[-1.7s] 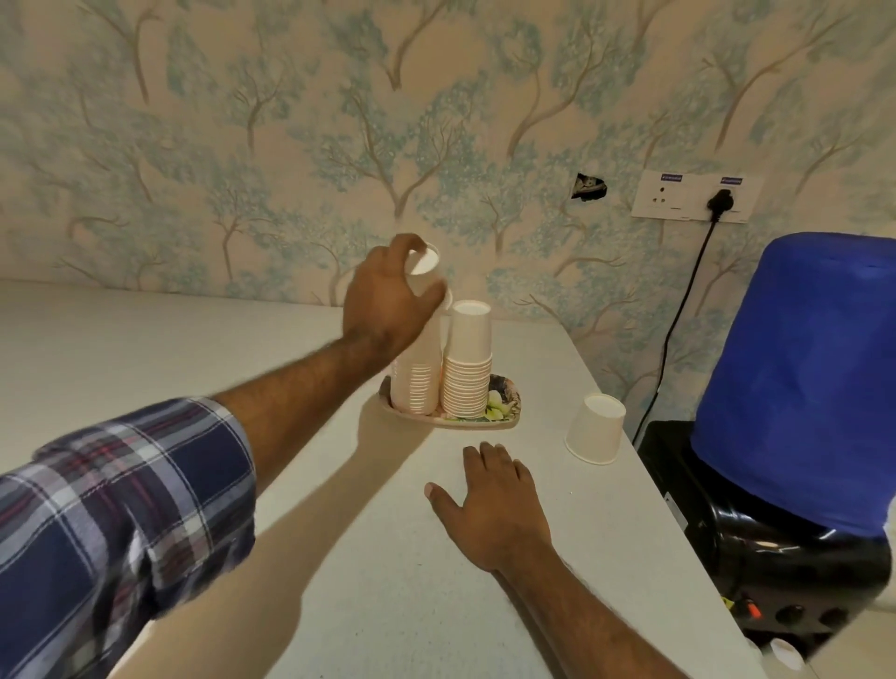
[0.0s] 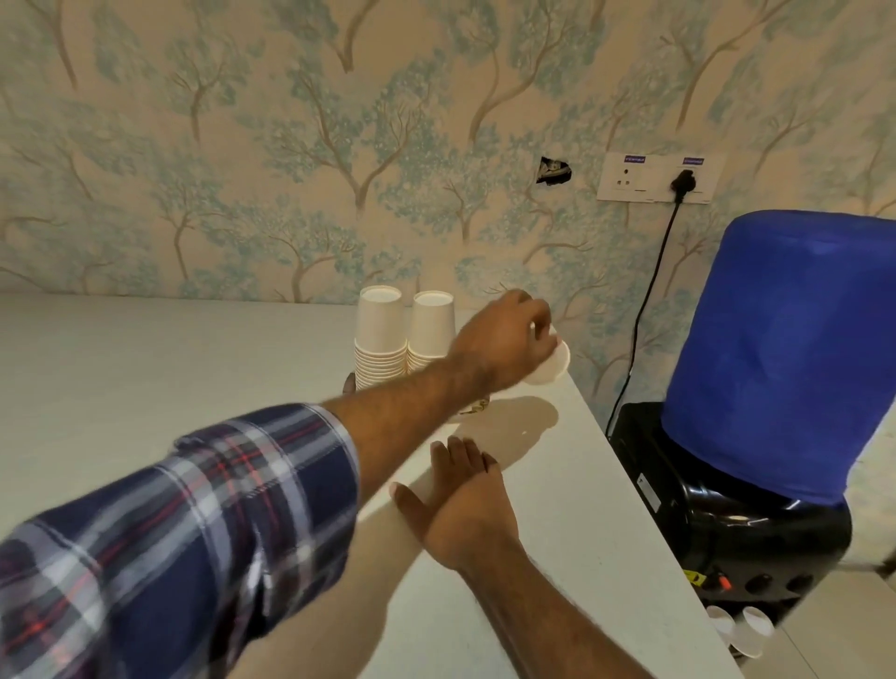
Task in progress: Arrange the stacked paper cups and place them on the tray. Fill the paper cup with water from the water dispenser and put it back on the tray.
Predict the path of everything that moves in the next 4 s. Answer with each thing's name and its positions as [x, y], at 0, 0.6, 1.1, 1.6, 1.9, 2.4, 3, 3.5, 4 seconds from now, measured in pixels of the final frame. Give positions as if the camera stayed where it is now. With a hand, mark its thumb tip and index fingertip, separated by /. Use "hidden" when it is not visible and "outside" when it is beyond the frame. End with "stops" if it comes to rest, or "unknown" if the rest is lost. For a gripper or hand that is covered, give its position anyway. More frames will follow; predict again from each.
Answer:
white paper cup: [547, 357] [457, 253] [437, 307] [432, 319] stops
left hand: [556, 337]/[540, 338] [462, 220]/[439, 214] [449, 283]/[436, 272] [449, 330]/[436, 286] [415, 381]/[395, 342] [399, 468]/[363, 407] [558, 624]/[487, 505] outside/[590, 678] outside
right hand: [401, 481]/[439, 445] [399, 480]/[439, 436] [399, 480]/[439, 436] [396, 479]/[438, 436] [396, 479]/[437, 436] [447, 480]/[481, 431] [605, 640]/[630, 542] outside outside

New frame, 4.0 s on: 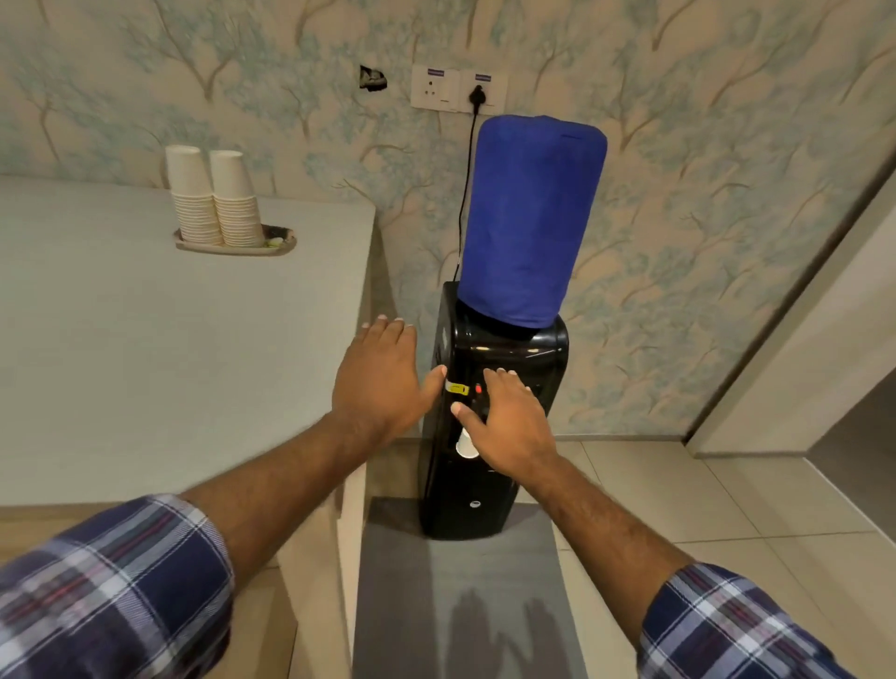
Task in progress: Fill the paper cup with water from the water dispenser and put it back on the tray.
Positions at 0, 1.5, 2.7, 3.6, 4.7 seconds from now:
white paper cup: hidden [483, 416] [472, 431] [464, 443] [465, 418]
white paper cup: [494, 434] [494, 434] [494, 434] [495, 435] [499, 404]
left hand: [444, 363]/[411, 322] [473, 440]/[469, 434] [475, 440]/[471, 440] [471, 455]/[456, 442] [471, 434]/[458, 408]
right hand: [455, 403]/[486, 368] [531, 439]/[528, 430] [524, 436]/[523, 432] [491, 446]/[505, 427] [487, 419]/[498, 393]

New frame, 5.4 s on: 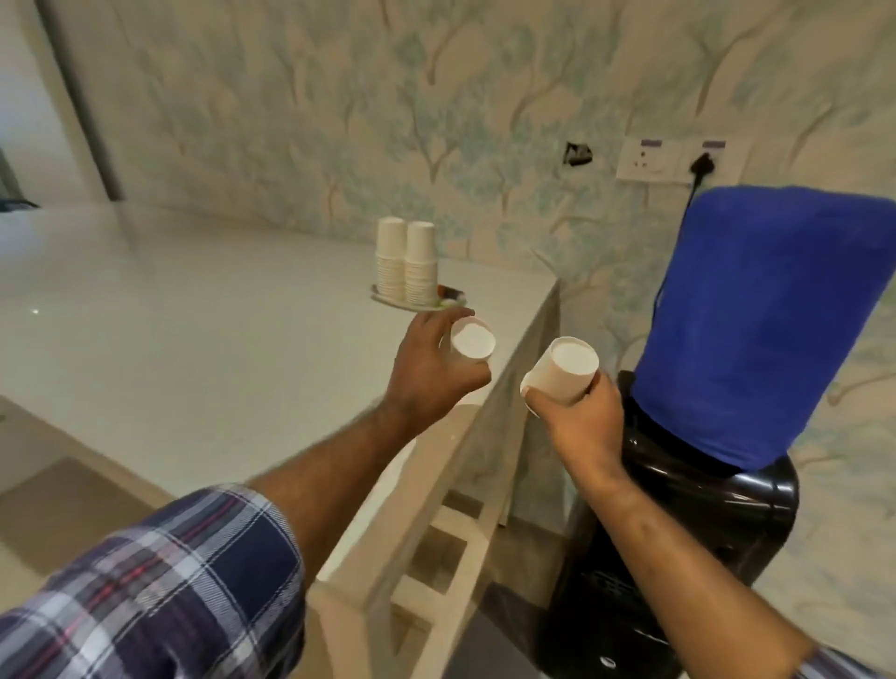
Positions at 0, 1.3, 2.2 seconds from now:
white paper cup: [470, 340] [327, 252] [397, 233]
white paper cup: [561, 372] [419, 250] [419, 226]
left hand: [487, 367]/[471, 317] [337, 260]/[329, 229] [395, 233]/[398, 216]
right hand: [524, 390]/[571, 362] [394, 261]/[433, 244] [399, 236]/[430, 228]

